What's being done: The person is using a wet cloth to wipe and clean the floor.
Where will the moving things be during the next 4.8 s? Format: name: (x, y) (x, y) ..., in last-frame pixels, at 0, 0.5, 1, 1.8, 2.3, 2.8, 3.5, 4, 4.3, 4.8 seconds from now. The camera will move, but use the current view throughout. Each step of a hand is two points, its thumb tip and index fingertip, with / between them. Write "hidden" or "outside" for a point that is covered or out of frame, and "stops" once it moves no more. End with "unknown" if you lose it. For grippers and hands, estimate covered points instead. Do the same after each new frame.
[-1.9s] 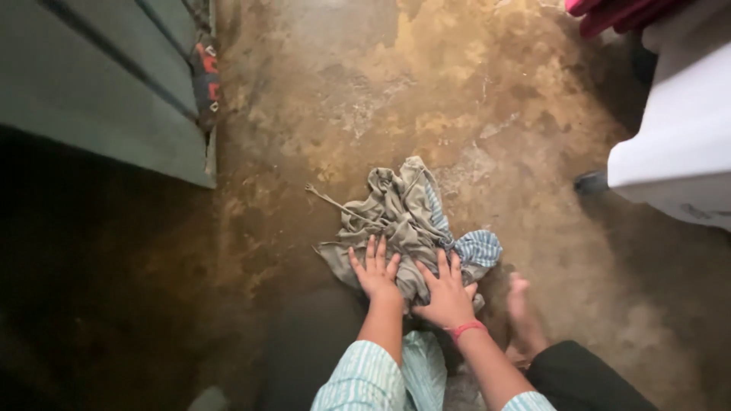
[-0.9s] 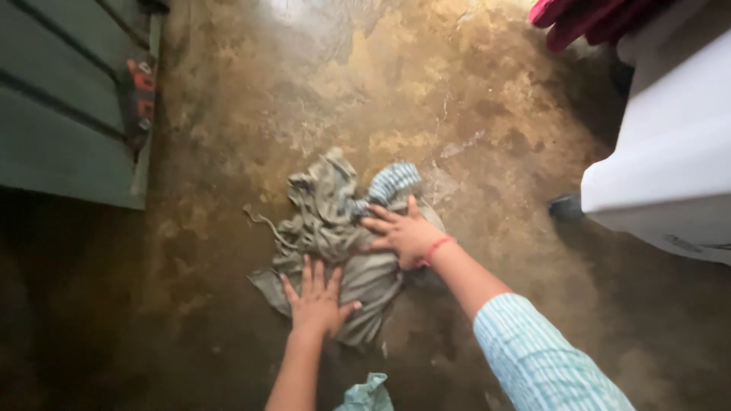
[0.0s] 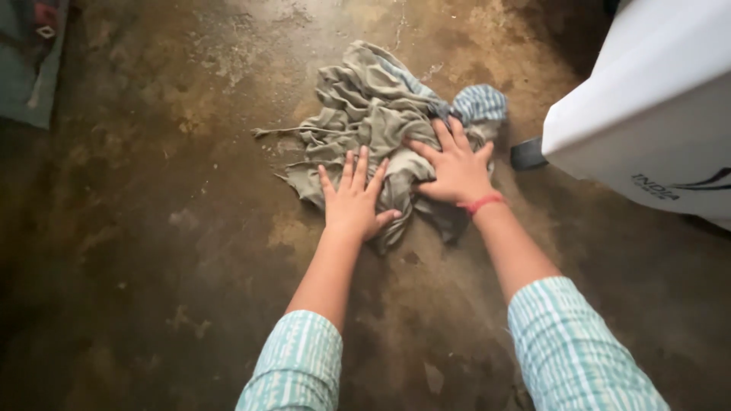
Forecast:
grey cloth with blue striped patch: (383, 139) (424, 234) (427, 254) (214, 206) (230, 276) (210, 267) outside outside outside outside
left hand: (398, 216)/(384, 158) (413, 323)/(419, 260) (374, 297)/(396, 251) (217, 269)/(195, 231) (257, 336)/(224, 307) (237, 329)/(197, 296) outside outside outside outside
right hand: (418, 194)/(408, 146) (444, 304)/(448, 252) (406, 302)/(428, 263) (238, 242)/(226, 220) (262, 314)/(236, 288) (257, 294)/(229, 266) outside outside outside outside

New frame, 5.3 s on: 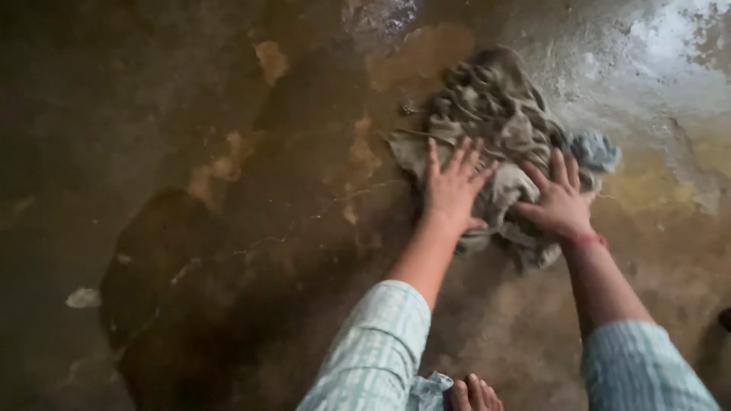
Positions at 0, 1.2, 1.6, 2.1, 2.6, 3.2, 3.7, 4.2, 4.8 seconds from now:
grey cloth with blue striped patch: (500, 154) (333, 131) (389, 225) (428, 271) (437, 277) (528, 287) (620, 339) (591, 345) (370, 399)
left hand: (478, 229)/(493, 163) (308, 212)/(298, 127) (375, 320)/(375, 244) (404, 310)/(417, 278) (415, 368)/(426, 284) (517, 378)/(526, 294) outside/(621, 359) outside/(588, 362) outside
right hand: (512, 210)/(522, 164) (322, 190)/(330, 135) (392, 304)/(404, 257) (421, 347)/(441, 305) (459, 352)/(455, 310) (548, 340)/(548, 285) (622, 401)/(639, 355) (557, 396)/(593, 366) outside

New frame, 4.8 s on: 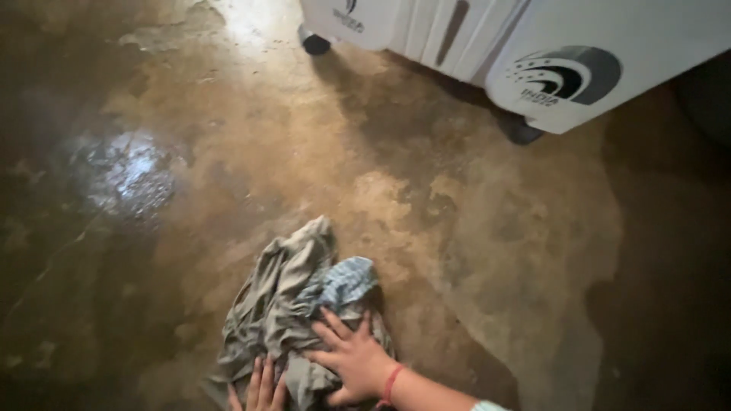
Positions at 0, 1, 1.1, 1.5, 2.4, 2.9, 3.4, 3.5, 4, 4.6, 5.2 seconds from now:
grey cloth with blue striped patch: (303, 325) (376, 167) (405, 163) (510, 205) (367, 222) (215, 224) (209, 223) (214, 226) (220, 227) (197, 399) outside
left hand: (295, 388)/(287, 359) (398, 244)/(374, 185) (402, 229)/(399, 190) (478, 258)/(490, 241) (297, 287)/(321, 221) (240, 323)/(191, 266) (262, 320)/(200, 270) (261, 323)/(199, 271) (267, 321)/(200, 273) outside outside
right hand: (332, 395)/(314, 343) (424, 203)/(406, 165) (449, 202)/(434, 163) (524, 262)/(529, 220) (341, 271)/(354, 232) (263, 281)/(218, 228) (260, 278)/(215, 228) (258, 280)/(213, 229) (278, 267)/(232, 219) outside/(202, 396) outside

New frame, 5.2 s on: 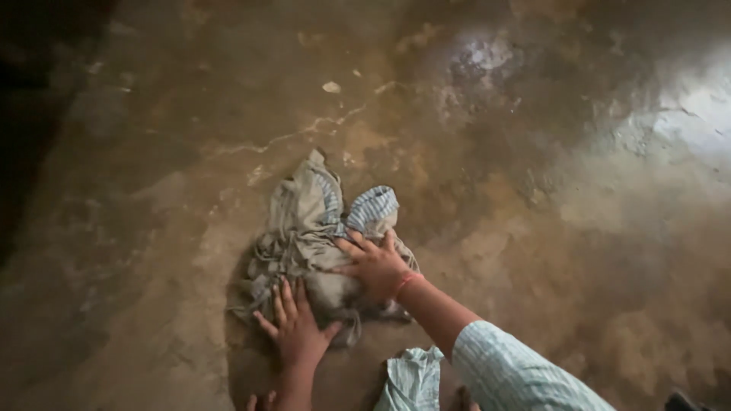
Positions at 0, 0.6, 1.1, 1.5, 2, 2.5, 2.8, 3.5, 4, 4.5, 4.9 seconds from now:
grey cloth with blue striped patch: (320, 251) (408, 163) (517, 199) (477, 266) (366, 237) (335, 138) (265, 114) (214, 253) (251, 288) (247, 220) (236, 178)
left hand: (341, 322)/(298, 278) (411, 222)/(392, 169) (491, 257)/(496, 196) (418, 299)/(450, 250) (295, 256)/(341, 215) (288, 174)/(303, 119) (232, 171)/(227, 115) (208, 334)/(180, 276) (234, 358)/(226, 305) (232, 284)/(222, 228) (223, 238)/(209, 183)
right hand: (360, 295)/(329, 268) (431, 206)/(430, 162) (519, 253)/(541, 222) (448, 301)/(484, 290) (315, 263)/(360, 239) (310, 182)/(330, 143) (252, 175)/(256, 123) (239, 312)/(218, 273) (287, 341)/(280, 309) (275, 270)/(271, 234) (265, 226)/(262, 192)

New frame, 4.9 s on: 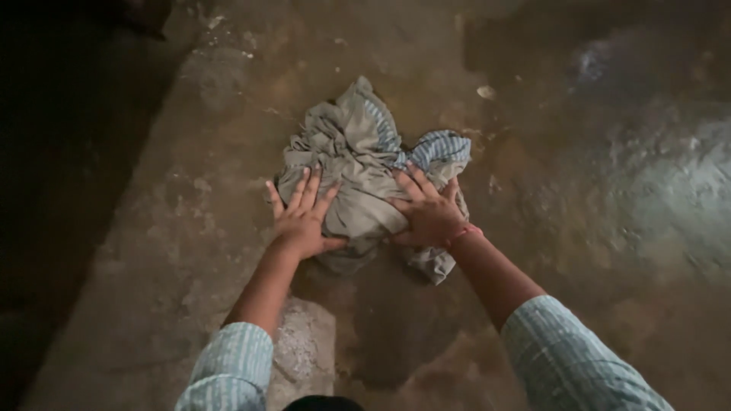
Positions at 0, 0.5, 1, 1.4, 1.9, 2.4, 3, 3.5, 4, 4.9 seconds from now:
grey cloth with blue striped patch: (368, 183) (366, 163) (370, 159) (352, 147) (319, 85) (339, 19) outside (539, 66) (403, 51) outside
left hand: (344, 248)/(338, 183) (349, 235)/(334, 174) (324, 208)/(344, 178) (335, 222)/(322, 176) (361, 154)/(312, 117) (398, 94)/(348, 54) (479, 75)/(465, 21) (509, 118)/(502, 82) (438, 113)/(388, 66) outside
right hand: (394, 244)/(391, 202) (397, 222)/(390, 185) (403, 212)/(398, 187) (404, 179)/(376, 150) (385, 94)/(354, 90) (401, 28)/(358, 9) (528, 21)/outside (543, 145)/(548, 121) (453, 94)/(429, 88) outside

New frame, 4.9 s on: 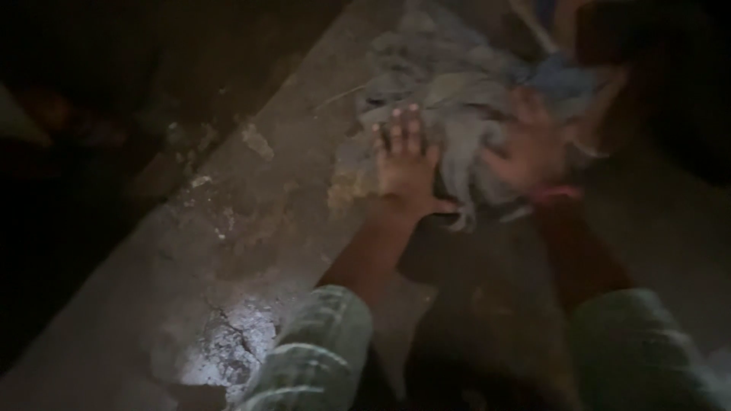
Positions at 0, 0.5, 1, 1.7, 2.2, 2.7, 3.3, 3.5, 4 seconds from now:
grey cloth with blue striped patch: (463, 114) (464, 112) (257, 157) (328, 329) (428, 308) (416, 276) (410, 305) (414, 351) outside
brown flip-flop with blue strap: (617, 103) (623, 124) (623, 124) (623, 124) (623, 124) (623, 124) (623, 124) (623, 124) hidden
left hand: (453, 212)/(434, 131) (431, 193)/(422, 111) (265, 247)/(211, 183) (316, 373)/(301, 357) (409, 381)/(404, 353) (415, 343)/(399, 306) (419, 387)/(392, 320) outside/(395, 386) outside
right hand: (485, 152)/(489, 112) (459, 140)/(473, 100) (277, 208)/(278, 176) (390, 400)/(367, 363) (467, 341)/(462, 314) (462, 316)/(463, 296) (460, 364)/(439, 303) (479, 386)/(445, 327) outside

